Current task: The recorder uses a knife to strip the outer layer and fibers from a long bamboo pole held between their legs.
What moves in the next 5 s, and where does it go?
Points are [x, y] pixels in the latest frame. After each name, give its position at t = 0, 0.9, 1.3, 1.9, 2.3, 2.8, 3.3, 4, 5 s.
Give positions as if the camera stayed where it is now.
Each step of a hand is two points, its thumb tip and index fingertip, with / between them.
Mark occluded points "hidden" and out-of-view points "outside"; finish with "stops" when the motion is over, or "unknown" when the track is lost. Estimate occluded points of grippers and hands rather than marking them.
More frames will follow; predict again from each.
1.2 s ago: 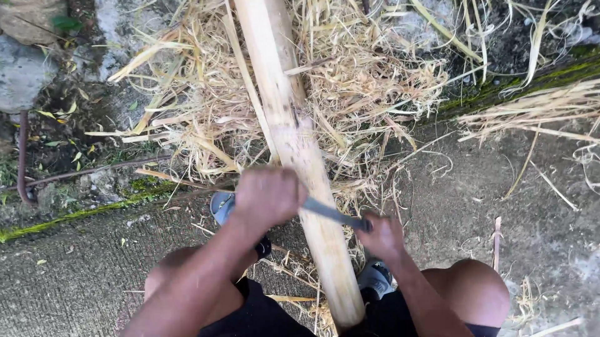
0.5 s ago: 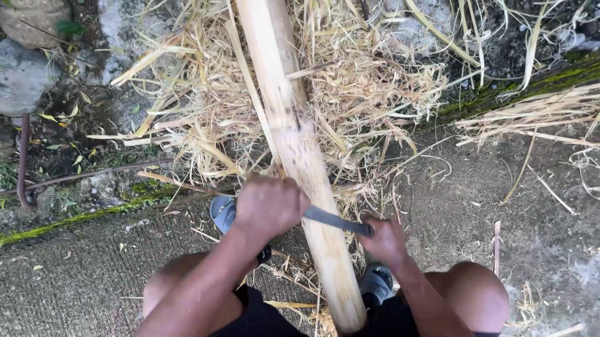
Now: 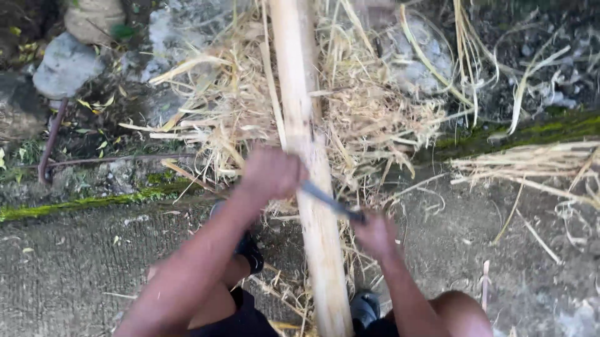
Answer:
long machete knife: [322, 197] [332, 240] [323, 159] [326, 191] [321, 155] [336, 228] [357, 153] [372, 172] [381, 75]
long bamboo pole: [306, 140] [306, 140] [306, 140] [306, 140] [306, 140] [306, 140] [296, 145] [330, 171] [333, 175]
left hand: [301, 164]/[280, 176] [299, 225]/[285, 239] [297, 134]/[276, 145] [303, 162]/[283, 171] [300, 120]/[280, 128] [302, 207]/[294, 203] [337, 259]/[299, 238] [336, 265]/[318, 228] [338, 269]/[314, 231]
right hand: [354, 213]/[362, 206] [377, 242]/[381, 248] [354, 188]/[360, 194] [358, 210]/[367, 219] [357, 184]/[358, 187] [379, 236]/[384, 239] [368, 220]/[372, 215] [372, 227]/[377, 238] [405, 92]/[417, 87]

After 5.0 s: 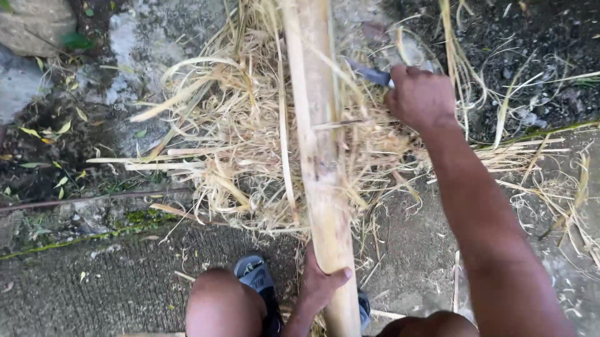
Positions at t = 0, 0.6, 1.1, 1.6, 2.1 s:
long machete knife: [375, 76] [373, 142] [416, 105] [337, 187] [316, 200]
long bamboo pole: [323, 176] [329, 179] [320, 160] [317, 156] [310, 160]
left hand: [349, 270]/[318, 235] [357, 268]/[329, 230] [348, 265]/[321, 231] [350, 261]/[321, 235] [350, 263]/[326, 245]
right hand: [399, 91]/[410, 86] [403, 149]/[411, 145] [455, 133]/[472, 125] [383, 228]/[394, 224] [370, 230]/[373, 228]

